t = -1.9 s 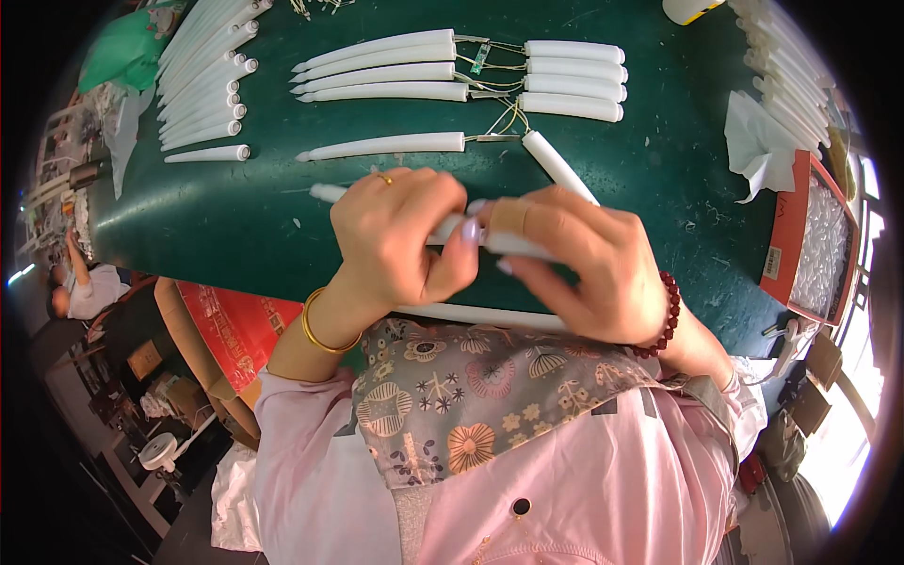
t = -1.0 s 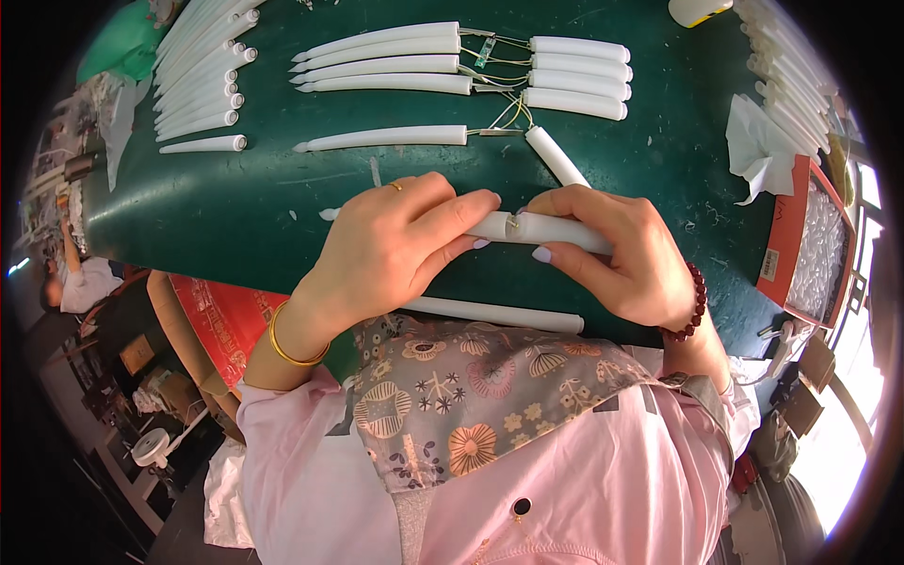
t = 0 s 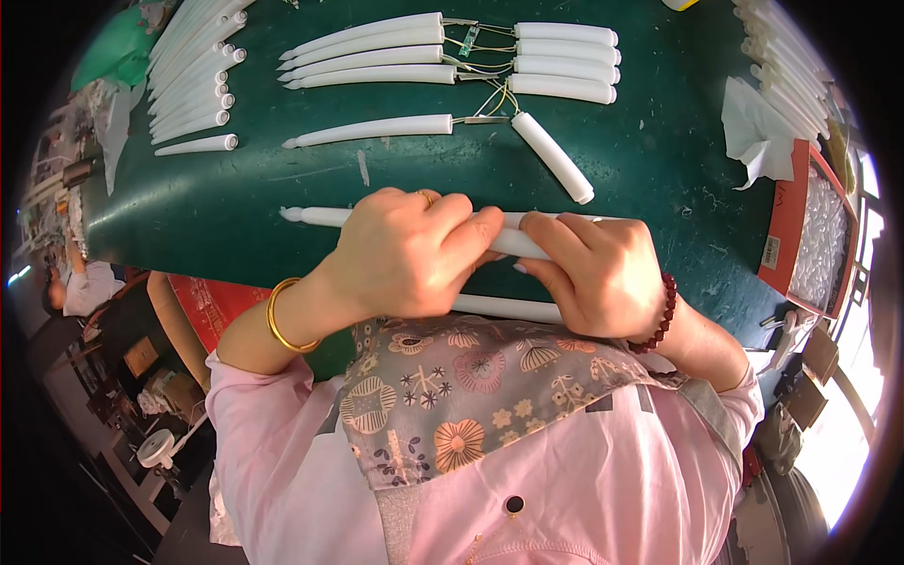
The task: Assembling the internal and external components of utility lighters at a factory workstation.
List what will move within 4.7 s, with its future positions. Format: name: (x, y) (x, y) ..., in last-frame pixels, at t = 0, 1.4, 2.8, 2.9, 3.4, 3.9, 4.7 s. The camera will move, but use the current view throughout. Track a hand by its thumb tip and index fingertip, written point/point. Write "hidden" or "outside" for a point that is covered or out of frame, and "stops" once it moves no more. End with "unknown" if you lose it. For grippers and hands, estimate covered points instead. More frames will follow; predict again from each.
white taper candle lighter: (506, 240) (483, 271) stops
white taper candle lighter: (435, 124) (447, 149) (461, 190) (466, 187) (448, 199) (453, 152) (466, 199)
left hand: (475, 254)/(493, 219) (481, 142)/(468, 140) (508, 214)/(442, 186) (511, 218)/(446, 188) (478, 193)/(425, 190) (462, 177)/(460, 136) (451, 213)/(468, 175)
right hand: (529, 273)/(528, 234) (536, 175)/(524, 125) (485, 206)/(490, 205) (484, 204)/(490, 204) (501, 234)/(494, 188) (534, 199)/(499, 140) (535, 226)/(515, 188)

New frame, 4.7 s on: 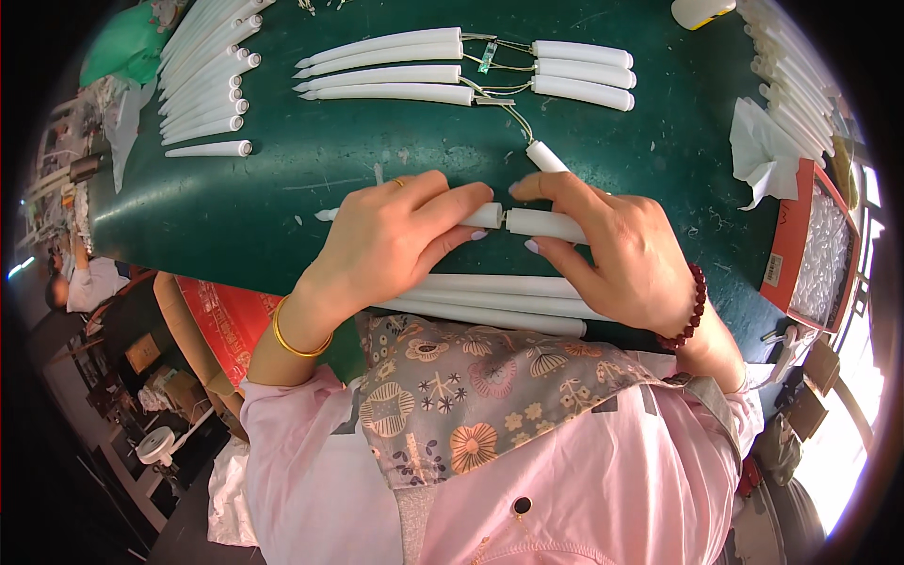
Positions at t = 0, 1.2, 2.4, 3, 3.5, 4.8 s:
white taper candle lighter: (483, 216) (513, 242) (484, 244) stops
white taper candle lighter: (458, 95) (458, 95) (460, 113) (512, 149) (507, 172) (497, 195)
left hand: (466, 228)/(485, 192) (487, 253)/(507, 223) (473, 194)/(473, 160) (508, 168)/(517, 135) (507, 195)/(503, 157) (524, 224)/(473, 191)
right hand: (548, 244)/(530, 207) (533, 264)/(549, 240) (576, 165)/(578, 139) (570, 169)/(550, 145) (560, 210)/(575, 210) (554, 234)/(526, 209)

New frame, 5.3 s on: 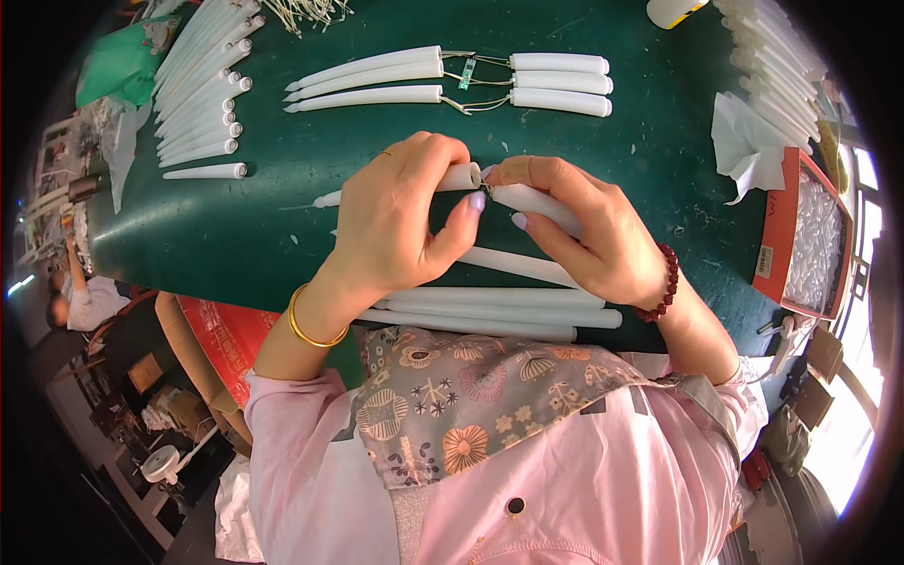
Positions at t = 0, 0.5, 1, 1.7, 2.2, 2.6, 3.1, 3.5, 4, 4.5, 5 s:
white taper candle lighter: (463, 177) (475, 202) (482, 216) (503, 229) (516, 137) (478, 236) stops
white taper candle lighter: (428, 93) (428, 93) (428, 93) (428, 93) (428, 93) (425, 91) (463, 115) (477, 126) (489, 144) (480, 161) (453, 161)
left hand: (476, 200)/(454, 179) (464, 218)/(471, 189) (482, 235)/(483, 199) (488, 245)/(501, 213) (496, 159)/(518, 135) (451, 160)/(468, 135) (483, 125)/(478, 102) (468, 138)/(488, 104) (492, 160)/(506, 126) (502, 197)/(471, 158) (467, 156)/(436, 153)
right hand: (530, 223)/(499, 175) (551, 231)/(514, 193) (548, 234)/(527, 204) (537, 251)/(528, 213) (564, 142)/(559, 123) (554, 129)/(541, 98) (518, 138)/(504, 108) (526, 136)/(533, 143) (526, 152)/(532, 160) (484, 163)/(500, 176) (500, 178)/(480, 141)

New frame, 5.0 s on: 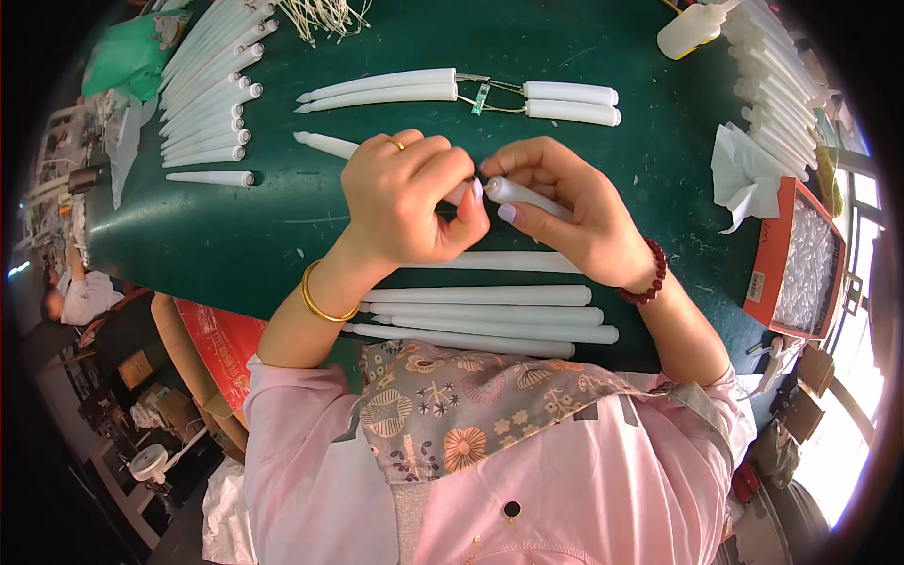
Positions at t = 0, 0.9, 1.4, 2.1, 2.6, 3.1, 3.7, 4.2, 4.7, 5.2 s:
white taper candle lighter: (463, 188) (492, 170) (502, 203) (501, 171) (516, 179) (499, 190) (481, 237) stops
white taper candle lighter: (444, 92) (444, 92) (444, 92) (444, 92) (444, 92) (444, 92) (442, 144) (482, 173) (492, 168) (491, 187)
left hand: (479, 185)/(449, 180) (481, 184)/(499, 150) (488, 217)/(496, 189) (499, 193)/(492, 165) (511, 199)/(511, 173) (499, 199)/(493, 183) (475, 162)/(481, 142) (488, 173)/(506, 158) (493, 184)/(501, 155) (510, 216)/(489, 186)
right hand: (510, 209)/(491, 171) (544, 200)/(524, 164) (536, 229)/(529, 195) (540, 190)/(535, 161) (553, 190)/(534, 157) (559, 170)/(556, 138) (574, 170)/(537, 127) (535, 188)/(528, 166) (533, 183)/(527, 184) (508, 201)/(510, 216)

